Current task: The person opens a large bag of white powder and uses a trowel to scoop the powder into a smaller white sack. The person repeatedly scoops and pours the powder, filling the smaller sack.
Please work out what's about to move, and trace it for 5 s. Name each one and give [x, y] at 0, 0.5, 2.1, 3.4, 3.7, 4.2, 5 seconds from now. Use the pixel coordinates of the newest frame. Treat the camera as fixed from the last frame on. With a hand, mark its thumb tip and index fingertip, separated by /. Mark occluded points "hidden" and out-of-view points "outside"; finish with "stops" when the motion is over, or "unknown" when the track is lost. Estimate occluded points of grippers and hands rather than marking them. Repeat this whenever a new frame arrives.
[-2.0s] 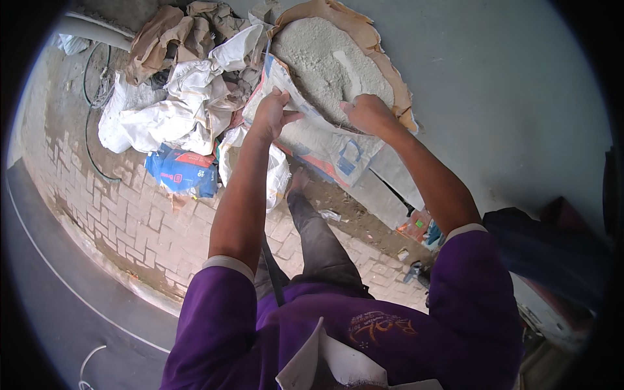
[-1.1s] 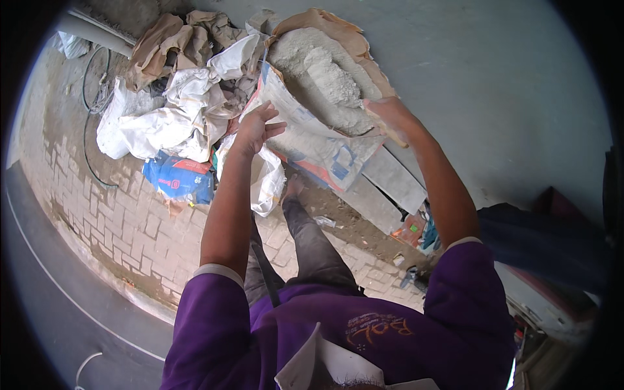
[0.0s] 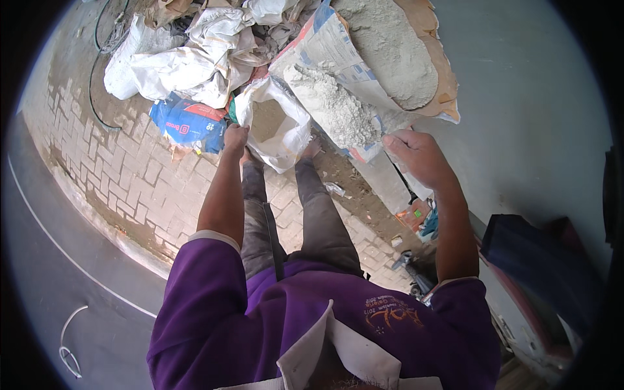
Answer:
metal trowel with wooden handle: [359, 127] [278, 122] [389, 42] [425, 70] [413, 89] [287, 142] [436, 78]
left hand: [247, 127]/[243, 129] [243, 138]/[242, 139] [314, 24]/[312, 19] [251, 71]/[244, 68] [236, 133]/[217, 133] [245, 135]/[243, 133] [246, 124]/[225, 120]
right hand: [385, 137]/[388, 150] [282, 140]/[288, 141] [391, 52]/[398, 61] [439, 88]/[435, 104] [431, 117]/[422, 124] [305, 150]/[314, 151] [447, 139]/[455, 122]

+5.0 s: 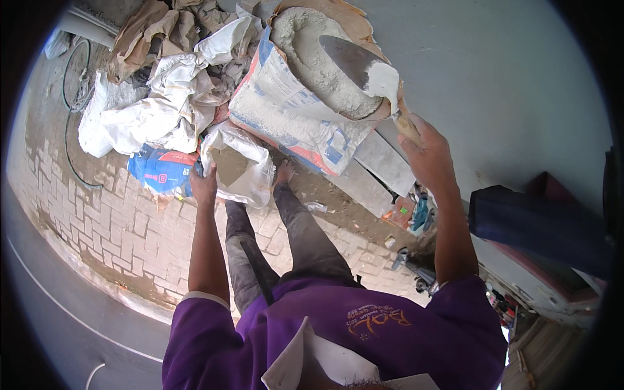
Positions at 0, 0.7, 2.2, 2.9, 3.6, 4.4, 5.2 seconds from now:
metal trowel with wooden handle: [378, 82] [361, 98] [363, 97] [372, 84] [336, 135] [243, 163] [359, 53]
small white woven sack: [237, 166] [240, 160] [240, 160] [240, 160] [238, 166] [218, 166] [227, 161]
left hand: [218, 164]/[198, 163] [308, 114]/[264, 84] [302, 133]/[269, 98] [217, 184]/[194, 182] [221, 177]/[219, 178] [214, 187]/[214, 185] [210, 184]/[211, 184]
right hand: [400, 136]/[406, 118] [370, 104]/[379, 112] [378, 98]/[377, 114] [391, 91]/[388, 105] [369, 142]/[369, 156] [257, 175]/[258, 167] [371, 74]/[380, 74]

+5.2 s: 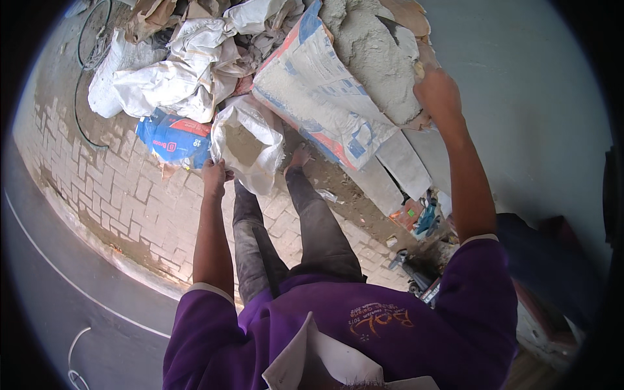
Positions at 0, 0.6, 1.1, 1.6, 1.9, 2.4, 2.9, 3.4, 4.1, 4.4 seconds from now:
metal trowel with wooden handle: [409, 51] [384, 73] [373, 69] [404, 73] [419, 84] [291, 144] [287, 151] [418, 36] [375, 50] [360, 58]
small white woven sack: [247, 144] [266, 131] [256, 142] [245, 144] [248, 147] [237, 146] [242, 145] stops
left hand: [222, 160]/[223, 160] [248, 151]/[250, 150] [229, 160]/[232, 163] [207, 155]/[213, 154] [213, 153]/[223, 154] [212, 145]/[221, 142] [211, 149]/[220, 147] [214, 154]/[223, 155] [219, 144]/[225, 149] [216, 152]/[219, 157]
right hand: [418, 76]/[427, 78] [383, 76]/[390, 88] [384, 77]/[384, 91] [419, 88]/[415, 102] [438, 109]/[431, 117] [322, 156]/[325, 156] [299, 164]/[303, 153] [431, 79]/[435, 67] [379, 68]/[385, 73] [369, 71]/[376, 82]

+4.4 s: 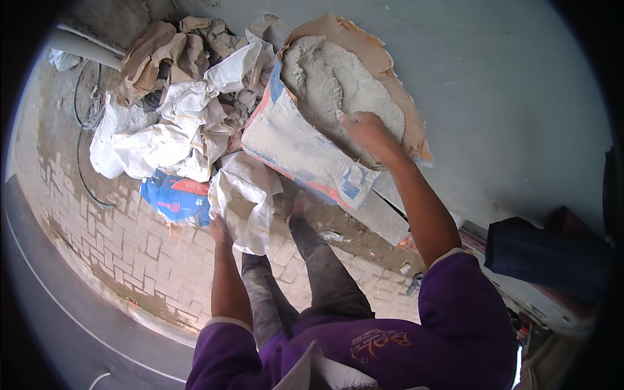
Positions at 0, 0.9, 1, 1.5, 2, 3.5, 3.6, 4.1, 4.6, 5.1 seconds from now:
metal trowel with wooden handle: [333, 105] [321, 112] [321, 111] [333, 109] [369, 113] [338, 180] [315, 201] [255, 202] [287, 213] [383, 92]
small white woven sack: [243, 202] [264, 201] [264, 201] [264, 201] [264, 201] [224, 229] [219, 232] [202, 230] [213, 222] [238, 213]
left hand: [218, 210]/[221, 214] [287, 111]/[275, 78] [290, 106]/[274, 77] [284, 114]/[264, 85] [225, 227]/[206, 227] [217, 203]/[223, 204] [216, 205]/[222, 204] [218, 207]/[224, 204] [219, 210]/[227, 210] [221, 208]/[226, 211]
right hand: [344, 117]/[353, 125] [329, 123]/[336, 133] [328, 124]/[335, 134] [350, 123]/[351, 139] [388, 131]/[385, 145] [371, 208]/[367, 203] [346, 217]/[345, 210] [263, 217]/[268, 214] [324, 241]/[326, 231] [420, 151]/[424, 132]

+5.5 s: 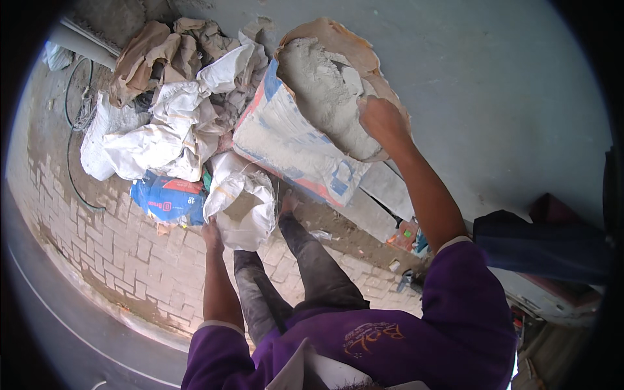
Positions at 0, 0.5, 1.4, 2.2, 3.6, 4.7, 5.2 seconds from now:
metal trowel with wooden handle: [354, 86] [323, 98] [343, 99] [357, 154] [371, 98] [330, 121] [326, 115]
small white woven sack: [240, 201] [243, 200] [246, 202] [244, 207] [244, 202] [246, 189] [247, 191]
left hand: [212, 215]/[214, 215] [215, 213]/[217, 213] [210, 210]/[214, 210] [209, 199]/[213, 202] stops
right hand: [360, 105]/[369, 108] [324, 105]/[333, 119] [356, 111]/[353, 123] [383, 179]/[377, 180] [384, 124]/[389, 122] [338, 129]/[351, 142] [341, 124]/[343, 139]

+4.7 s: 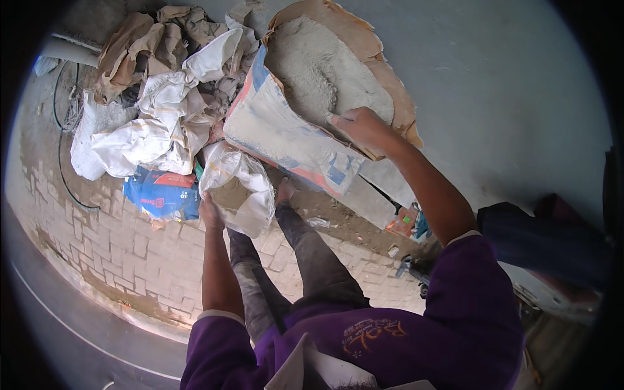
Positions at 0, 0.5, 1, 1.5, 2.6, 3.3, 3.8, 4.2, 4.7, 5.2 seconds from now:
metal trowel with wooden handle: [327, 109] [322, 104] [353, 97] [364, 103] [343, 176] [246, 191] [289, 205] [369, 58] [327, 84] [311, 85]
right hand: [335, 119]/[350, 132] [339, 114]/[341, 129] [371, 110]/[368, 124] [384, 118]/[377, 132] [377, 195]/[367, 195] [256, 206]/[258, 205] [326, 242]/[324, 221] [394, 104]/[397, 94] [331, 94]/[339, 99] [317, 95]/[317, 103]

